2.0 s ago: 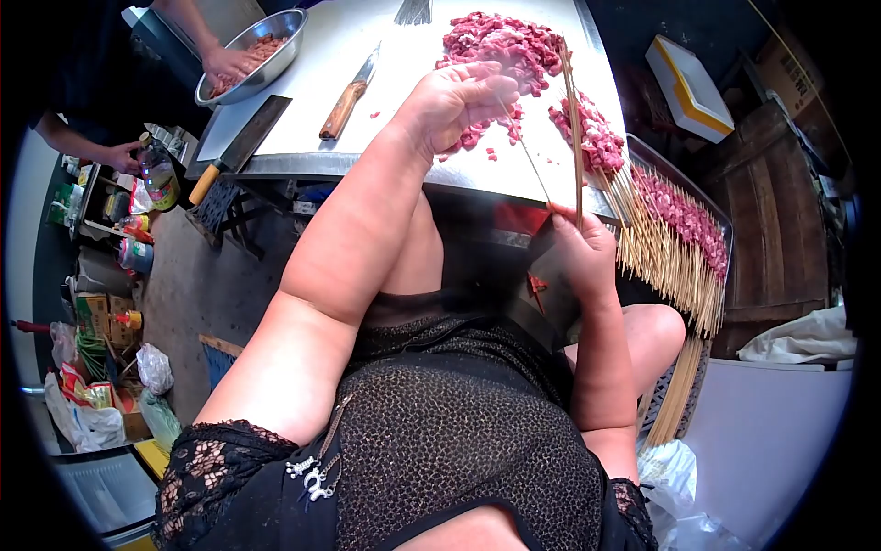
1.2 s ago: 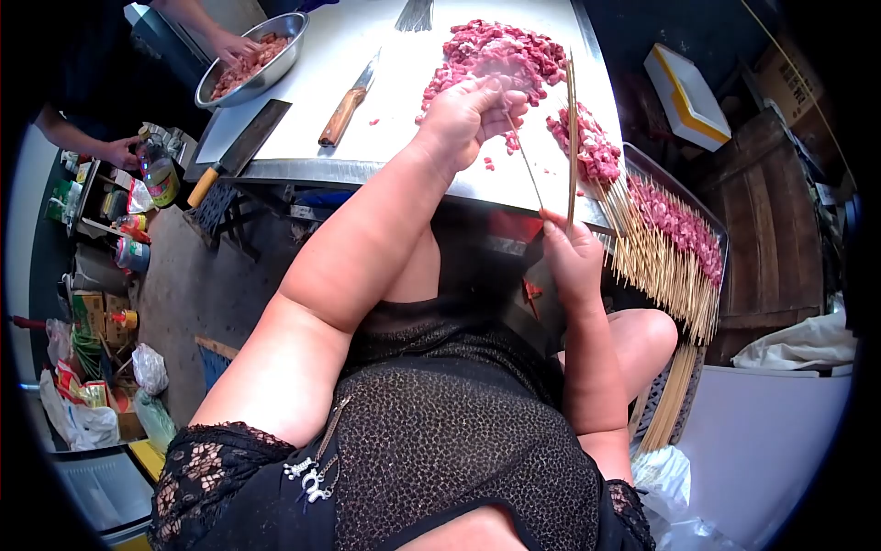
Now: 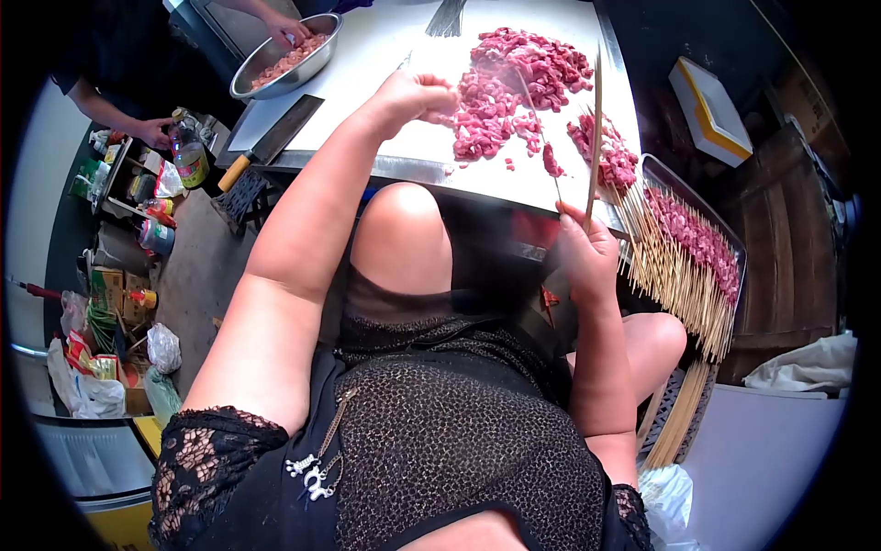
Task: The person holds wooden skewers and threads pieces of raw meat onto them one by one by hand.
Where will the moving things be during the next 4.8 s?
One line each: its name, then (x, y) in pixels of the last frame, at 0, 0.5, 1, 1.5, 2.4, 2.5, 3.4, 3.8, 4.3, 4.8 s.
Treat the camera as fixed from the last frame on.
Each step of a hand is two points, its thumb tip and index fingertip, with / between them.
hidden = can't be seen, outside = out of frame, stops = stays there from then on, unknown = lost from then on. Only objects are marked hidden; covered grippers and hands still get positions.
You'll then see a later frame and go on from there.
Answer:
bunch of wooden skewers: (595, 145) (586, 139) (585, 137) (631, 128) (593, 147) (594, 149) (576, 152) (593, 150) (579, 151) (602, 150)
wooden meat skewer: (541, 135) (536, 136) (542, 145) (578, 129) (548, 149) (548, 150) (546, 158) (553, 152) (549, 159) (554, 154)
piece of raw meat: (551, 161) (546, 161) (549, 161) (581, 145) (555, 170) (556, 172) (558, 182) (562, 175) (559, 182) (562, 173)
left hand: (454, 93)/(456, 92) (495, 61)/(514, 64) (511, 74)/(526, 80) (564, 120)/(576, 120) (516, 69)/(530, 72) (513, 68)/(528, 73) (521, 88)/(529, 82) (537, 91)/(542, 83) (522, 74)/(532, 74) (517, 73)/(523, 66)
right hand: (565, 219)/(559, 205) (562, 216)/(556, 202) (564, 217)/(560, 203) (585, 201)/(579, 188) (568, 223)/(561, 210) (569, 225)/(562, 213) (582, 232)/(577, 221) (574, 228)/(570, 216) (582, 231)/(576, 221) (576, 226)/(572, 213)

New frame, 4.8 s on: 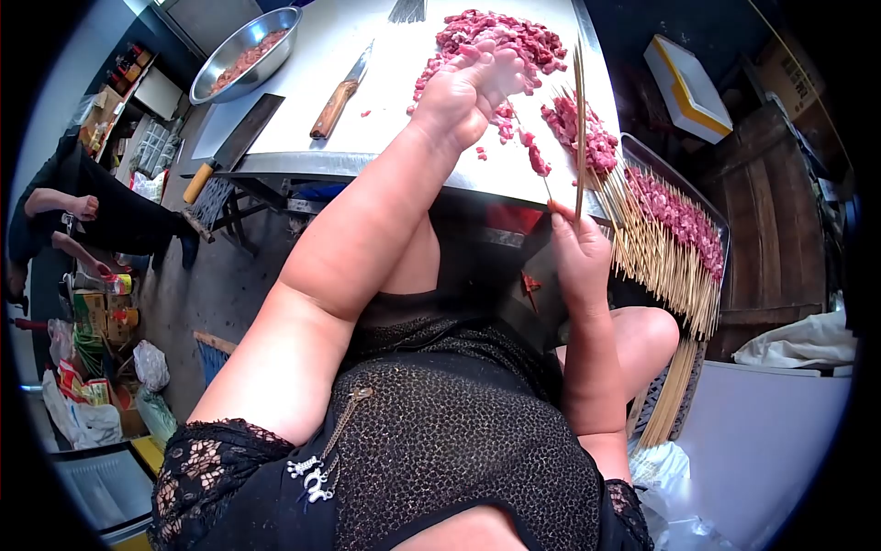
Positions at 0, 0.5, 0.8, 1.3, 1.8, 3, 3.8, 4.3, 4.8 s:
bunch of wooden skewers: (581, 135) (569, 133) (575, 132) (570, 130) (571, 136) (614, 139) (607, 138) (589, 138) (571, 138)
wooden meat skewer: (529, 142) (523, 139) (526, 138) (526, 139) (522, 137) (561, 131) (554, 131) (520, 134) (520, 138)
piece of raw meat: (538, 161) (534, 157) (537, 156) (537, 158) (527, 153) (564, 147) (559, 151) (544, 155) (529, 159)
left hand: (486, 57)/(492, 48) (493, 63)/(501, 57) (492, 62)/(503, 58) (494, 66)/(513, 68) (498, 63)/(521, 68) (506, 97)/(503, 93) (482, 107)/(470, 103) (484, 59)/(502, 58) (484, 56)/(502, 58)
right hand: (556, 217)/(551, 203) (554, 213)/(550, 198) (553, 215)/(549, 201) (557, 215)/(555, 202) (543, 211)/(532, 199) (570, 205)/(561, 191) (566, 208)/(558, 193) unknown

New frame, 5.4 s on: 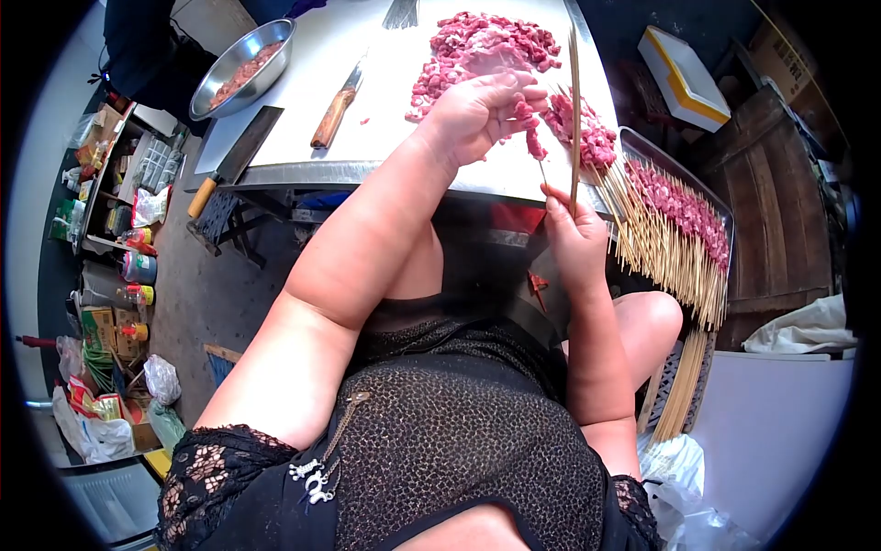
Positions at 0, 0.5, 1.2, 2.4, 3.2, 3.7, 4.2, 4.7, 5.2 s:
bunch of wooden skewers: (575, 127) (546, 121) (545, 121) (560, 137) (570, 151) (575, 151) (571, 147) (570, 144) (569, 135)
wooden meat skewer: (529, 127) (505, 126) (507, 131) (571, 139) hidden hidden hidden hidden hidden
wooden meat skewer: hidden hidden hidden (524, 134) (521, 154) (523, 151) (522, 148) stops
piece of raw meat: (535, 145) (512, 136) hidden hidden hidden hidden hidden hidden hidden
piece of raw meat: hidden hidden hidden hidden hidden hidden (504, 95) (499, 89) (518, 109)
left hand: (504, 73)/(524, 76) (495, 72)/(512, 81) (488, 63)/(519, 80) (470, 54)/(482, 58) (468, 57)/(488, 62) (482, 62)/(495, 70) (503, 72)/(517, 80) (489, 64)/(505, 68) (510, 86)/(527, 93)
right hand: (551, 202)/(544, 189) (536, 207)/(532, 188) (527, 213)/(526, 193) (550, 201)/(536, 213) (539, 219)/(544, 219) (550, 212)/(556, 209) (537, 213)/(540, 206) (543, 213)/(542, 205) (542, 205)/(536, 193)

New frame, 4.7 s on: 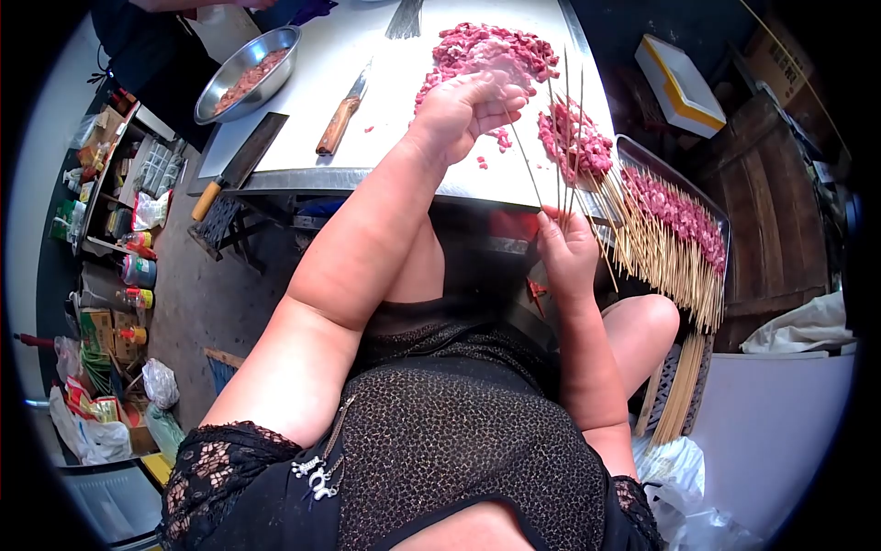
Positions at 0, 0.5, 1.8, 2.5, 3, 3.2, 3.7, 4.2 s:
bunch of wooden skewers: (569, 152) (567, 143) (554, 143) (552, 137) (557, 146) (556, 146) (564, 130) (561, 144)
wooden meat skewer: (522, 152) (527, 152) (508, 147) (510, 142) (511, 142) (509, 143) (514, 128) (512, 141)
piece of raw meat: (501, 99) (519, 118) (507, 141) (509, 137) (509, 130) (507, 128) (509, 112) (507, 129)
left hand: (492, 75)/(507, 79) (512, 96)/(528, 103) (479, 78)/(494, 89) (484, 79)/(501, 87) (490, 76)/(514, 83) (488, 76)/(515, 83) (463, 80)/(476, 60) (492, 81)/(510, 87)
right hand: (543, 218)/(542, 211) (541, 211)/(536, 199) (536, 219)/(531, 209) (536, 216)/(532, 205) (526, 209)/(521, 198) (524, 209)/(515, 198) (531, 196)/(524, 184) (530, 211)/(525, 198)

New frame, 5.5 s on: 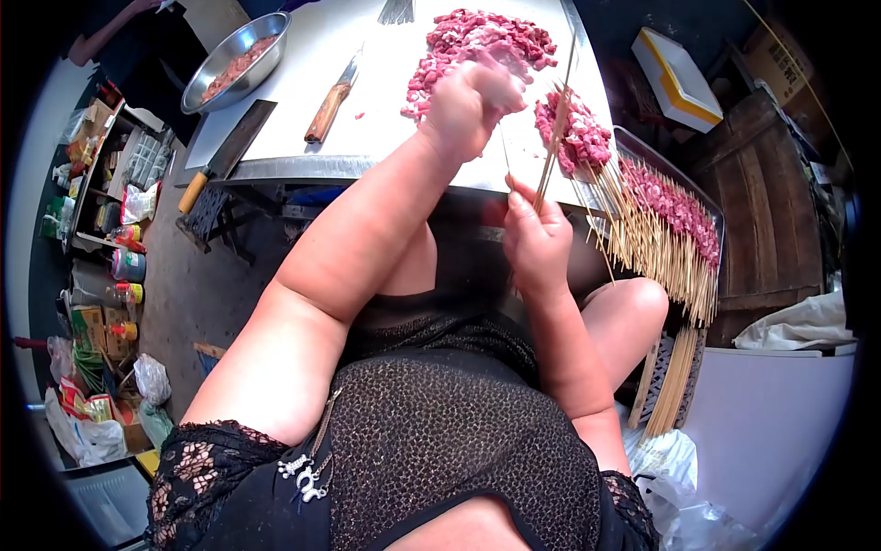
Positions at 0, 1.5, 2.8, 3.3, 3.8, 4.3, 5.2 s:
bunch of wooden skewers: (555, 135) (564, 136) (562, 139) (561, 140) (571, 139) (612, 138) (597, 139)
wooden meat skewer: (501, 131) (515, 137) (517, 137) (518, 139) (525, 132) (559, 126) (549, 131)
piece of raw meat: hidden (518, 148) (522, 151) (522, 151) (526, 137) (560, 138) (550, 139)
left hand: (494, 80)/(506, 86) (476, 62)/(497, 62) (481, 62)/(494, 66) (491, 69)/(506, 75) (516, 90)/(533, 97) (483, 69)/(485, 63) (499, 69)/(497, 62)
right hand: (515, 197)/(509, 179) (540, 216)/(532, 202) (545, 219)/(540, 205) (548, 215)/(543, 203) (539, 206)/(530, 190) (564, 202)/(557, 183) (557, 208)/(549, 189)

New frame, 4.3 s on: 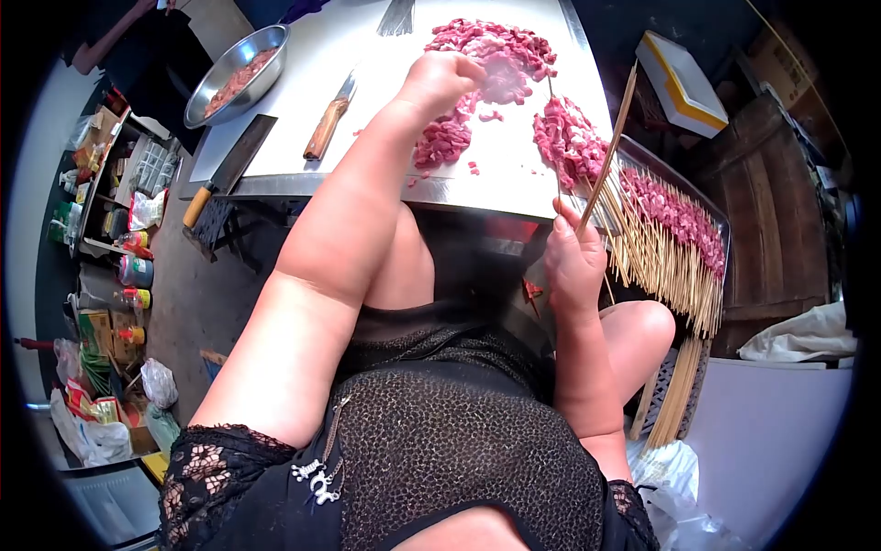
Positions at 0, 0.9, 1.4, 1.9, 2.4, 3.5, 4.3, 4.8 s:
bunch of wooden skewers: (610, 154) (594, 155) (572, 160) (585, 162) (587, 164) (569, 163) (550, 163) (549, 159)
wooden meat skewer: (555, 143) (545, 148) (523, 149) (537, 151) (541, 156) (520, 156) (503, 157) (501, 157)
piece of raw meat: (556, 156) (546, 156) (526, 162) (540, 163) (541, 167) (523, 167) (507, 170) (506, 170)
left hand: (479, 83)/(481, 77) (496, 82)/(495, 75) (479, 68)/(482, 76) (485, 91)/(495, 86) (473, 68)/(472, 73) (425, 134)/(426, 127) (424, 80)/(423, 77) (417, 123)/(414, 115)
right hand: (560, 221)/(554, 202) (552, 227)/(545, 208) (537, 231)/(528, 214) (546, 233)/(539, 216) (547, 237)/(540, 219) (533, 235)/(527, 218) (522, 235)/(514, 220) (522, 233)/(514, 219)

